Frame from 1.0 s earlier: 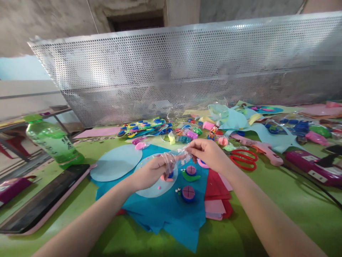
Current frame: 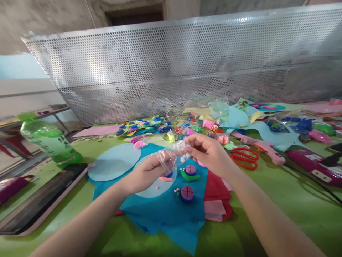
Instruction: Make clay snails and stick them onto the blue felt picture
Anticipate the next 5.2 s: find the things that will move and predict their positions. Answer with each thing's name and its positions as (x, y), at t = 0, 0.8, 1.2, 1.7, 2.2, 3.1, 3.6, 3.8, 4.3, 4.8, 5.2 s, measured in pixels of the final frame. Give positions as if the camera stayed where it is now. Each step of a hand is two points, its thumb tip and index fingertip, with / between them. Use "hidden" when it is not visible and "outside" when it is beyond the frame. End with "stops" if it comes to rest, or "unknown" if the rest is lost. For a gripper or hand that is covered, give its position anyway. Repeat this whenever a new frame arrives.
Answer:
clear plastic bag of white clay: (175, 153) (176, 154) (178, 154) (183, 133) (179, 142) (177, 142) hidden hidden hidden hidden hidden
small bit of white clay: hidden hidden hidden (157, 141) (155, 145) (160, 146) (165, 153) (167, 154) (172, 155) (170, 155) (172, 157)
left hand: (175, 163)/(183, 155) (176, 166)/(178, 167) (175, 167)/(178, 169) (157, 144)/(158, 144) (158, 144)/(152, 144) (160, 145)/(164, 143) (171, 156)/(172, 160) (172, 156)/(173, 162) (170, 152)/(173, 159) (173, 154)/(175, 163) (173, 156)/(176, 166)
right hand: (185, 148)/(185, 146) (184, 149)/(186, 145) (185, 147)/(186, 143) (194, 132)/(198, 136) (184, 147)/(188, 148) (184, 144)/(186, 147) (171, 163)/(164, 155) (172, 161)/(166, 157) (178, 155)/(172, 155) (175, 159)/(168, 157) (173, 161)/(169, 160)

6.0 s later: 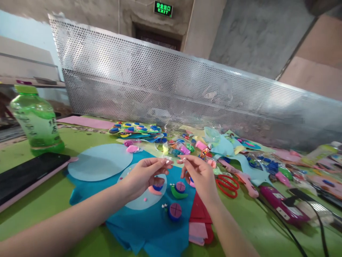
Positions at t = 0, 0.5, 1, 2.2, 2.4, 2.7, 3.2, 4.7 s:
small bit of white clay: (169, 162) (156, 146) (161, 153) (167, 166) (168, 165) (168, 167) (169, 168) hidden
small bit of white clay: (181, 161) (186, 159) (180, 159) (178, 171) stops
left hand: (167, 158)/(169, 164) (159, 145)/(155, 150) (164, 152)/(160, 160) (167, 166)/(169, 167) (166, 165)/(169, 166) (168, 167)/(171, 168) (167, 168)/(170, 169) (163, 161)/(161, 164)
right hand: (185, 159)/(180, 158) (185, 157)/(189, 170) (184, 159)/(179, 160) (185, 166)/(176, 161) (188, 162)/(182, 159) (186, 168)/(183, 170) (188, 161)/(185, 156) (191, 170)/(202, 177)

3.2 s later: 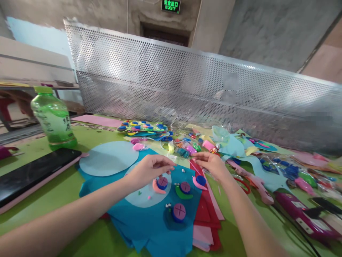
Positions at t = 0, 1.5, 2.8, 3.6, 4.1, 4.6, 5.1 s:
pink clay snail with plain blue shell: (200, 182) (199, 182) (192, 169) (192, 171) (190, 172) stops
small bit of white clay: (174, 167) hidden (173, 164) (180, 169) (179, 170) hidden hidden
left hand: (172, 167)/(175, 168) (168, 160)/(166, 162) (172, 166)/(173, 165) (175, 170)/(180, 170) (174, 171)/(180, 170) (176, 174)/(177, 172) (177, 173)/(180, 172)
right hand: (194, 161)/(191, 156) (198, 170)/(209, 179) (192, 167)/(195, 164) (192, 170)/(196, 166) (189, 171)/(193, 167) stops

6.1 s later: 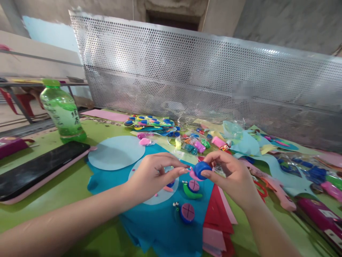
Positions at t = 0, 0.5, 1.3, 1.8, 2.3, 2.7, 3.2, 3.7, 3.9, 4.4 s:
pink clay snail with plain blue shell: (201, 171) (199, 173) (204, 177) (205, 180) stops
small bit of white clay: hidden hidden (191, 168) (191, 168) (190, 167) (188, 168) (183, 171) (189, 162) (184, 166) (184, 168)
left hand: (185, 170)/(187, 172) (186, 170)/(185, 175) (179, 155)/(181, 149) (178, 154)/(182, 152) (181, 164)/(184, 158) (182, 178)/(184, 170) (182, 175)/(184, 175) (181, 168)/(186, 165) (181, 170)/(184, 166) (181, 173)/(185, 169)
right hand: (200, 170)/(205, 166) (198, 172)/(202, 167) (199, 169)/(205, 173) (203, 162)/(204, 165) (193, 168)/(190, 171) (179, 171)/(182, 156) (186, 167)/(189, 152) (192, 161)/(190, 161) (186, 165)/(185, 167) (185, 168)/(183, 168)

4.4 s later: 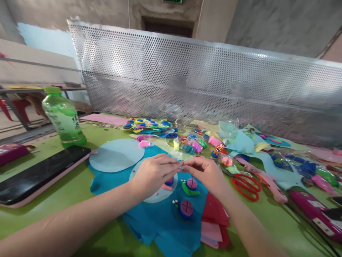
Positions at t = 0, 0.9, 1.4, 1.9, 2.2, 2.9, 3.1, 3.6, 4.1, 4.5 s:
small bit of white clay: (182, 166) (186, 162) (185, 163) (179, 163) (185, 161) (177, 160) (179, 162) (177, 161) (182, 162) (183, 163)
left hand: (179, 171)/(183, 168) (186, 168)/(190, 164) (186, 167)/(185, 167) (183, 161)/(177, 171) (184, 166)/(184, 164) (180, 156)/(176, 164) (181, 161)/(180, 163) (179, 159)/(172, 167) (181, 161)/(182, 163) (182, 161)/(178, 162)
right hand: (183, 167)/(181, 167) (190, 160)/(184, 159) (188, 163)/(180, 160) (191, 160)/(185, 161) (192, 158)/(185, 154) (192, 159)/(188, 156) (190, 161)/(187, 155) (192, 157)/(193, 162) (191, 160)/(190, 163) (189, 161)/(185, 159)

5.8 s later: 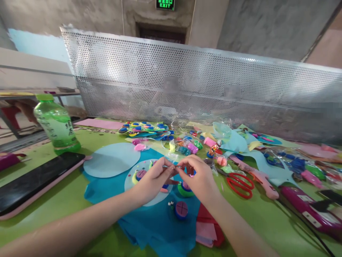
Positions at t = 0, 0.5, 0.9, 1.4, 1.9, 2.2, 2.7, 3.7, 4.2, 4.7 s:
small bit of white clay: (176, 167) (177, 163) (177, 164) (177, 166) (177, 166) (176, 167) (175, 167) (170, 162) stops
left hand: (177, 165)/(173, 172) (173, 169)/(177, 169) (175, 166)/(177, 166) (175, 169)/(178, 168) (176, 170)/(177, 169) (176, 167)/(174, 170) (177, 166)/(173, 170) (172, 158)/(167, 160) (173, 162)/(167, 159) (174, 161)/(169, 169)
right hand: (180, 168)/(179, 168) (182, 166)/(176, 165) (180, 163)/(179, 159) (178, 167)/(178, 163) (179, 166)/(178, 158) (177, 169)/(177, 159) (180, 171)/(175, 161) (181, 164)/(182, 159) (180, 163)/(181, 160) (184, 162)/(184, 159)

